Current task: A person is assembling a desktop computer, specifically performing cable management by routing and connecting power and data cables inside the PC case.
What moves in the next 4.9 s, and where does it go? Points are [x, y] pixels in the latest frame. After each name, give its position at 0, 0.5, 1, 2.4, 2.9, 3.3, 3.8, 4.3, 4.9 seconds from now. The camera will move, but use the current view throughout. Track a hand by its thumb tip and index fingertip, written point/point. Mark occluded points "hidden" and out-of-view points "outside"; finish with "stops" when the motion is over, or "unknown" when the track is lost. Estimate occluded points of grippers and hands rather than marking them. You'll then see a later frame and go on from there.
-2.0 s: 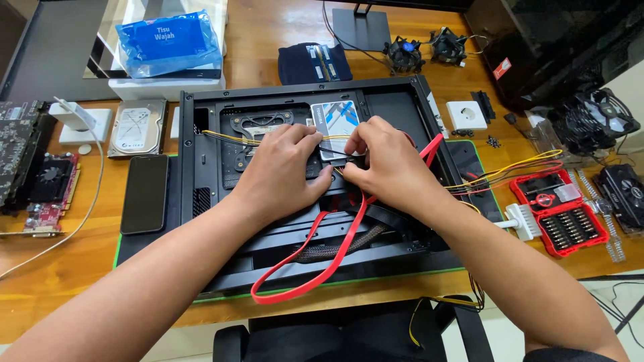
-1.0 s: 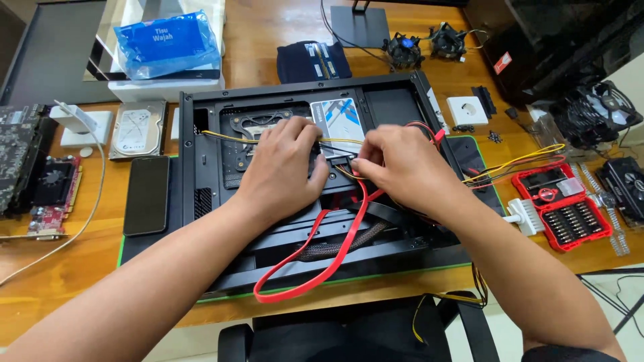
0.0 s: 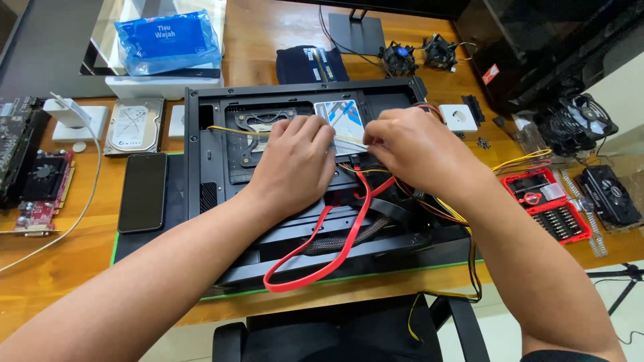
red, yellow and black SATA power wire bundle: [418, 199] [448, 207] [404, 180] [417, 197] [405, 197] [402, 199] [401, 200] [404, 198] [429, 191]
left hand: [323, 153]/[329, 139] [362, 182]/[374, 172] [362, 169]/[359, 162] [350, 168]/[360, 168] [337, 166]/[342, 151] [336, 166]/[339, 148] [335, 167]/[339, 147] [338, 169]/[340, 147] [342, 159]/[369, 146]
right hand: [375, 146]/[372, 151] [414, 146]/[418, 144] [435, 207]/[421, 197] [393, 149]/[392, 151] [370, 160]/[373, 158] [358, 157]/[366, 154] [350, 157]/[366, 155] [365, 160]/[374, 154] [421, 137]/[419, 143]

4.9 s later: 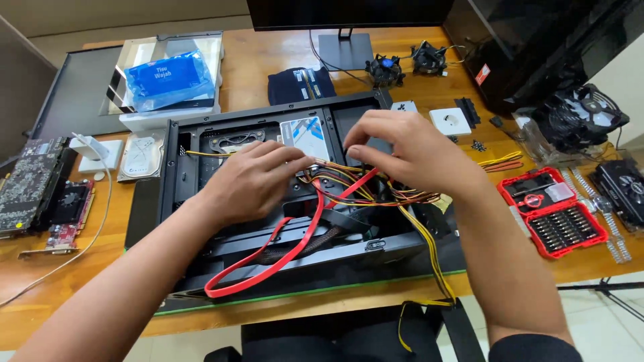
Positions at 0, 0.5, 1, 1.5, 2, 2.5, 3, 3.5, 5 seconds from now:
red flat SATA data cable: [299, 247] [306, 240] [296, 240] [301, 228] [305, 219] [312, 222] [313, 206] [324, 201] [332, 194]
red, yellow and black SATA power wire bundle: [374, 199] [377, 210] [375, 214] [388, 191] [386, 176] [395, 170] [394, 167] [394, 164] [399, 193]
left hand: [287, 174]/[314, 160] [324, 181]/[336, 169] [315, 185]/[331, 184] [323, 250]/[312, 248] [335, 203]/[326, 207] [337, 187]/[336, 188] [304, 202]/[335, 166] [327, 188]/[331, 181] [353, 190]/[346, 190]
right hand: [350, 149]/[353, 155] [410, 179]/[394, 169] [440, 232]/[424, 219] [382, 234]/[374, 224] [375, 224]/[372, 206] [382, 214]/[378, 200] [404, 202]/[396, 196] [415, 161]/[404, 152] [397, 189]/[382, 174]

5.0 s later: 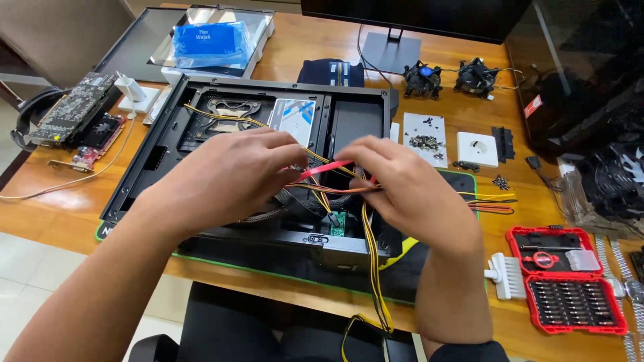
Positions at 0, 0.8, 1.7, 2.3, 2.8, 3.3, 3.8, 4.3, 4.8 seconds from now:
red flat SATA data cable: [298, 179] [287, 184] [285, 182] [281, 185] [280, 188] [280, 189] [273, 190] [272, 190] [289, 182]
thin yellow and black CPU power cable: [260, 124] [260, 124] [260, 124] [260, 124] [260, 124] [277, 143] [260, 124] stops
left hand: [300, 175]/[295, 173] [295, 157]/[285, 166] [305, 157]/[315, 155] [289, 166]/[282, 183] [290, 160]/[304, 162] [244, 127]/[268, 137] [178, 108]/[186, 111] [195, 106]/[189, 102] [288, 217]/[296, 190]
right hand: [349, 187]/[335, 167] [347, 199]/[334, 168] [352, 177]/[349, 152] [376, 174]/[357, 163] [367, 184]/[362, 182] [381, 163]/[373, 157] [372, 162]/[369, 155] [370, 163]/[363, 162] [371, 164]/[368, 161]

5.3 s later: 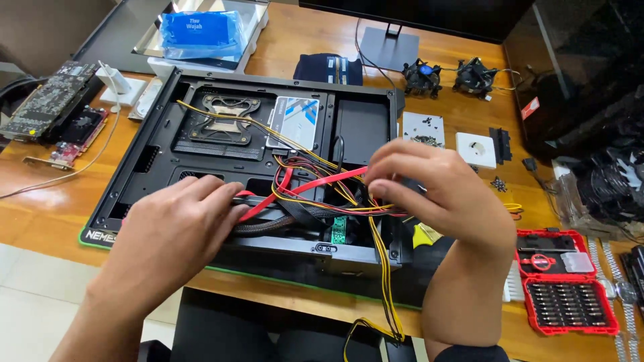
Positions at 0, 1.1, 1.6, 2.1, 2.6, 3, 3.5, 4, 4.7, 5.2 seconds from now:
red flat SATA data cable: [270, 200] [294, 193] [301, 193] [311, 190] [304, 190] [302, 196] [308, 189] [307, 184] [273, 193] [273, 193]
red, yellow and black SATA power wire bundle: [357, 210] [355, 226] [361, 222] [369, 223] [364, 233] [357, 235] [367, 232] [377, 206] [378, 207] [372, 203]
left hand: [237, 211]/[237, 196] [272, 209]/[289, 199] [276, 216]/[305, 195] [285, 211]/[318, 191] [331, 269]/[324, 189] [334, 270]/[322, 192] [320, 217]/[326, 188] [335, 201]/[332, 193] [321, 196]/[327, 209] [344, 236]/[358, 225]
right hand: [374, 189]/[368, 192] [357, 183]/[355, 185] [354, 175]/[339, 171] [359, 169]/[332, 168] [351, 180]/[331, 158] [347, 169]/[330, 151] [348, 185]/[330, 166] [408, 233]/[385, 205] [399, 200]/[394, 199] [379, 191]/[372, 191]

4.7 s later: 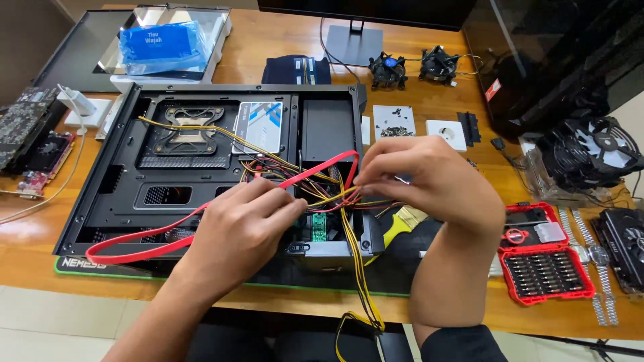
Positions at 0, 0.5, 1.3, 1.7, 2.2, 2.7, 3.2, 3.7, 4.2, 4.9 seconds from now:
yellow and black PCIe power cable: [365, 292] [365, 292] [365, 292] [365, 292] [368, 289] [459, 261] [461, 150] [348, 158] [369, 156] outside
red, yellow and black SATA power wire bundle: [337, 200] [336, 198] [331, 192] [332, 192] [298, 192] stops
left hand: [285, 196]/[294, 209] [314, 233]/[327, 221] [335, 242]/[348, 218] [331, 242]/[336, 213] [379, 301]/[384, 286] [342, 220]/[345, 209] [337, 224]/[334, 210] [323, 219]/[318, 198] [297, 259]/[296, 254] outside/[320, 343]
right hand: [361, 191]/[357, 191] [347, 185]/[341, 185] [377, 184]/[351, 195] [370, 176]/[346, 182] [383, 187]/[361, 185] [385, 250]/[366, 241] [615, 122]/[585, 112] [398, 110]/[379, 119] [476, 85]/[483, 92] [472, 311]/[445, 315]

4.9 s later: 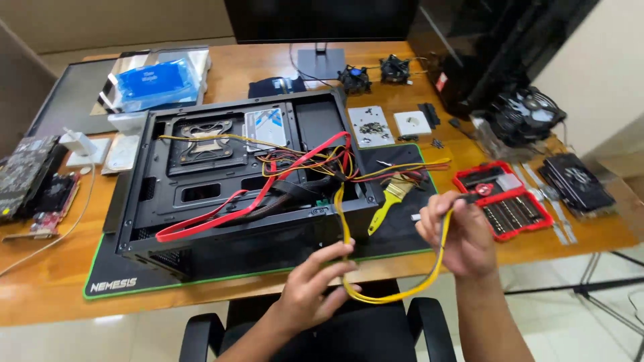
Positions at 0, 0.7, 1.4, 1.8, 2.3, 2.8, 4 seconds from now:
yellow and black PCIe power cable: [372, 300] [358, 157] [333, 188] [346, 185] [342, 192] [331, 193] [331, 194]
red, yellow and black SATA power wire bundle: [317, 167] [317, 167] [357, 177] [359, 176] [357, 175] [348, 175] [350, 174]
left hand: [355, 287]/[356, 270] [312, 164]/[328, 163] [316, 156]/[341, 146] [344, 187]/[355, 190] [327, 193]/[343, 189] [312, 209]/[333, 200] [313, 228]/[307, 213]
right hand: [460, 211]/[442, 221] [370, 231]/[379, 224] [377, 195]/[385, 202] [364, 189]/[361, 177] [366, 196]/[356, 184] [359, 199]/[350, 197] [394, 231]/[394, 227]

